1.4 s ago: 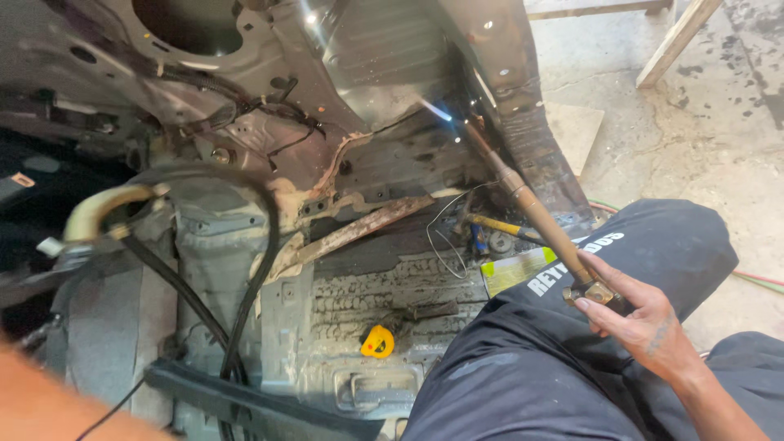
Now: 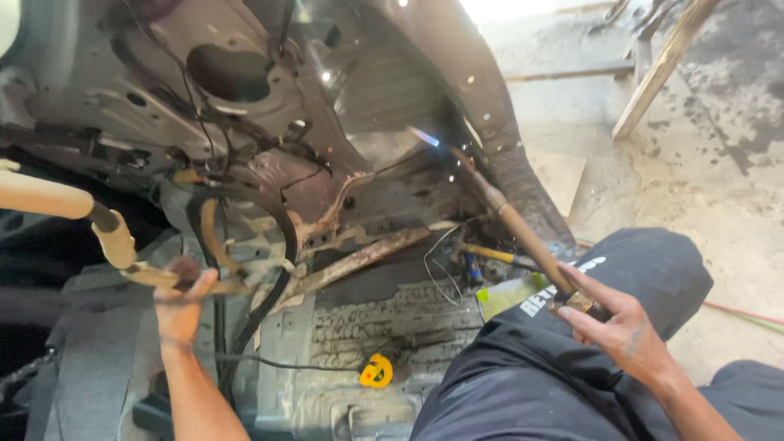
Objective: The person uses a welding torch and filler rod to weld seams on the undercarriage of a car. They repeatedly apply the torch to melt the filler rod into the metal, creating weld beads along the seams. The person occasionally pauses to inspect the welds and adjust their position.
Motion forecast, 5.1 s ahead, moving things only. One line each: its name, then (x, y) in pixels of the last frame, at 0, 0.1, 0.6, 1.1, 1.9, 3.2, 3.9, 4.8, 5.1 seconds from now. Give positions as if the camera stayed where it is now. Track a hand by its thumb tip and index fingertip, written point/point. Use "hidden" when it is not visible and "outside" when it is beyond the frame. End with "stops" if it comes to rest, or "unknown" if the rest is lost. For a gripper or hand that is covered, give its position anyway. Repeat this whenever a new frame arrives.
lit welding torch: (514, 223) (518, 224) (514, 230) (517, 232) (514, 225) (520, 230) (510, 238) (520, 238) (511, 235)
beige foam-wrapped wiring harness: (114, 239) (95, 268) (257, 243) (169, 321) (249, 361) (150, 314) (162, 335) (201, 363) (220, 344)
black rubber door seal: (284, 227) (284, 227) (284, 227) (270, 207) (182, 249) (245, 244) (245, 244) (245, 244) (236, 239)
left hand: (213, 270)/(195, 257) (190, 277)/(148, 251) (264, 349)/(233, 220) (228, 210)/(215, 210) (102, 249)/(97, 245) (167, 313)/(154, 320) (223, 266)/(215, 270) (217, 287)/(223, 281) (173, 228)/(177, 221)
right hand: (564, 314)/(561, 266) (566, 316)/(565, 269) (566, 321)/(563, 274) (567, 332)/(568, 284) (570, 321)/(569, 277) (576, 329)/(575, 284) (559, 330)/(558, 283) (571, 334)/(569, 287) (561, 327)/(559, 281)

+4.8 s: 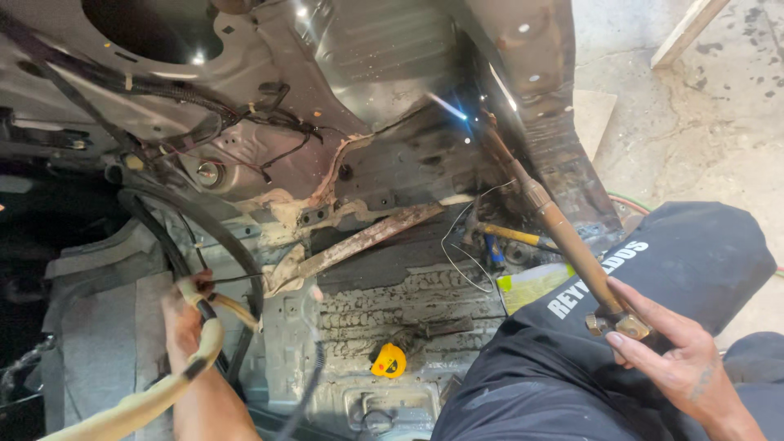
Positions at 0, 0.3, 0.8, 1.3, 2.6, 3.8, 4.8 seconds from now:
lit welding torch: (554, 220) (542, 216) (543, 215) (542, 216) (560, 187) (582, 182) (561, 196)
beige foam-wrapped wiring harness: (196, 361) (214, 341) (273, 339) (253, 356) (274, 425) outside (55, 172)
black rubber door seal: (220, 234) (212, 226) (214, 236) (190, 258) (196, 229) stops
left hand: (201, 278)/(207, 270) (134, 218)/(137, 209) (173, 191)/(178, 188) (133, 210)/(114, 196) outside/(431, 415) (25, 149)/(24, 146) (119, 140)/(103, 134)
right hand: (614, 341)/(613, 283) (601, 333)/(601, 276) (597, 330)/(598, 275) (599, 329)/(600, 273) (614, 305)/(617, 256) (640, 288)/(633, 236) (630, 310)/(632, 263)

